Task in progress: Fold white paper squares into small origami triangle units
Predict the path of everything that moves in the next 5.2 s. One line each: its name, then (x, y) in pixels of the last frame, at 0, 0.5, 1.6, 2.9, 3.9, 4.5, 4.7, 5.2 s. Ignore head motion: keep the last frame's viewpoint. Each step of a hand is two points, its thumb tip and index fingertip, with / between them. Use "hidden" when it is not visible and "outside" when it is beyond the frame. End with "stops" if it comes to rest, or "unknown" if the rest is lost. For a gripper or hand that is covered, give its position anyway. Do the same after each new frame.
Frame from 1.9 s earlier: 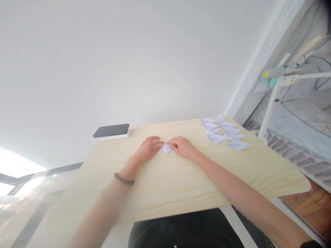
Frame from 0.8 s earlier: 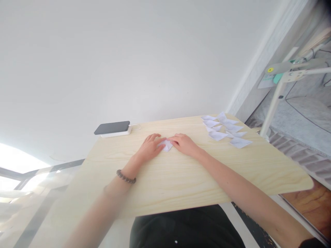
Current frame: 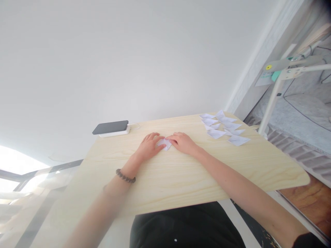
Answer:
left hand: (164, 146)/(165, 138) (166, 147)/(166, 138) (164, 146)/(162, 141) (165, 145)/(164, 138) (165, 149)/(164, 138) (165, 146)/(166, 139) (162, 142)/(164, 138) (163, 140)/(163, 137)

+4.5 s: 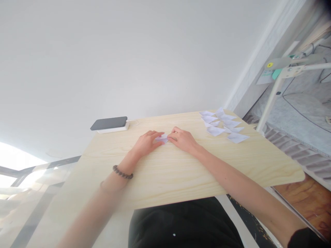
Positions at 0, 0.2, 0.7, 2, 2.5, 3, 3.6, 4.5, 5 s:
left hand: (163, 142)/(165, 135) (161, 138)/(163, 134) (162, 136)/(162, 133) (163, 135)/(164, 136) (164, 136)/(162, 136) stops

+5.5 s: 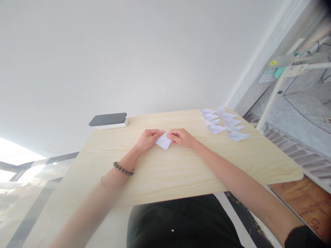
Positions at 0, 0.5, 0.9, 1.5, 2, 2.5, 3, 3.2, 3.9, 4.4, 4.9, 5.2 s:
folded white paper: (164, 141) (168, 137) (169, 138) (165, 141) (162, 133) (162, 134) (163, 137) (165, 140) (164, 139) (165, 133) (166, 133) (167, 130)
left hand: (164, 133)/(166, 136) (166, 136)/(168, 135) (166, 138)/(170, 135) (164, 133)/(166, 137) (164, 133)/(165, 131) (164, 134)/(164, 130) (165, 135)/(165, 133) (166, 135)/(166, 133) (165, 133)/(164, 130) (164, 135)/(163, 130) (166, 138)/(166, 137) (164, 132)/(166, 134)
right hand: (169, 136)/(172, 142) (168, 137)/(172, 141) (169, 136)/(173, 141) (169, 135)/(176, 143) (170, 135)/(172, 141) (170, 138)/(172, 144) (169, 136)/(176, 142) (170, 135)/(176, 142) (169, 135)/(175, 141) (169, 137)/(173, 142) (171, 131)/(175, 139) (173, 129)/(175, 136)

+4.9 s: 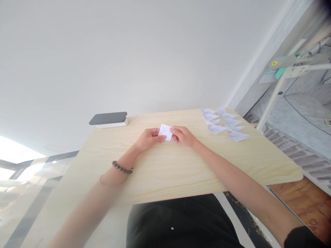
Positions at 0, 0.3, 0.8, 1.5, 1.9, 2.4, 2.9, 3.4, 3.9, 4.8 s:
left hand: (166, 138)/(166, 136) (164, 131)/(166, 133) (162, 130)/(163, 134) (166, 139)/(166, 136) (166, 139)/(165, 136) (164, 133)/(166, 137) (162, 130)/(166, 135) (162, 133)/(163, 132) (162, 136)/(162, 136) (163, 132)/(162, 132)
right hand: (171, 130)/(175, 138) (173, 128)/(175, 136) (172, 130)/(173, 138) (170, 133)/(172, 141) (170, 132)/(172, 140) (170, 132)/(172, 140) (170, 131)/(172, 138) (171, 132)/(168, 131) (170, 134)/(170, 136) (172, 129)/(171, 131)

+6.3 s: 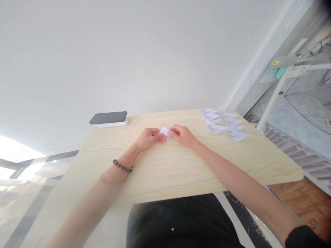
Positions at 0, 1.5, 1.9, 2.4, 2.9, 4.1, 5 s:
left hand: (166, 136)/(166, 135) (166, 139)/(167, 138) (165, 132)/(167, 138) (166, 137)/(166, 140) (166, 135)/(167, 139) (167, 137)/(167, 138) (166, 138)/(166, 128)
right hand: (169, 134)/(170, 135) (169, 137)/(172, 143) (169, 136)/(173, 143) (171, 133)/(175, 140) (169, 138)/(172, 143) (170, 132)/(176, 139) (171, 132)/(170, 131)

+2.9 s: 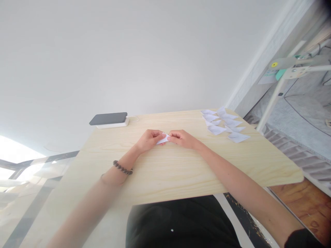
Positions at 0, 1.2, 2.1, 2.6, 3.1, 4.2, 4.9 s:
folded white paper: (163, 139) (165, 134) (167, 134) (168, 131) (166, 134) (166, 137) (165, 137)
left hand: (165, 136)/(167, 140) (167, 138)/(167, 139) (166, 139)/(166, 129) (166, 137)/(165, 128) (164, 131)/(168, 138) (165, 134)/(167, 133) (165, 134)/(165, 132)
right hand: (169, 139)/(172, 144) (170, 133)/(175, 140) (171, 133)/(170, 132) (170, 135)/(169, 135) (169, 135)/(172, 137) (169, 135)/(170, 137) (169, 134)/(168, 136)

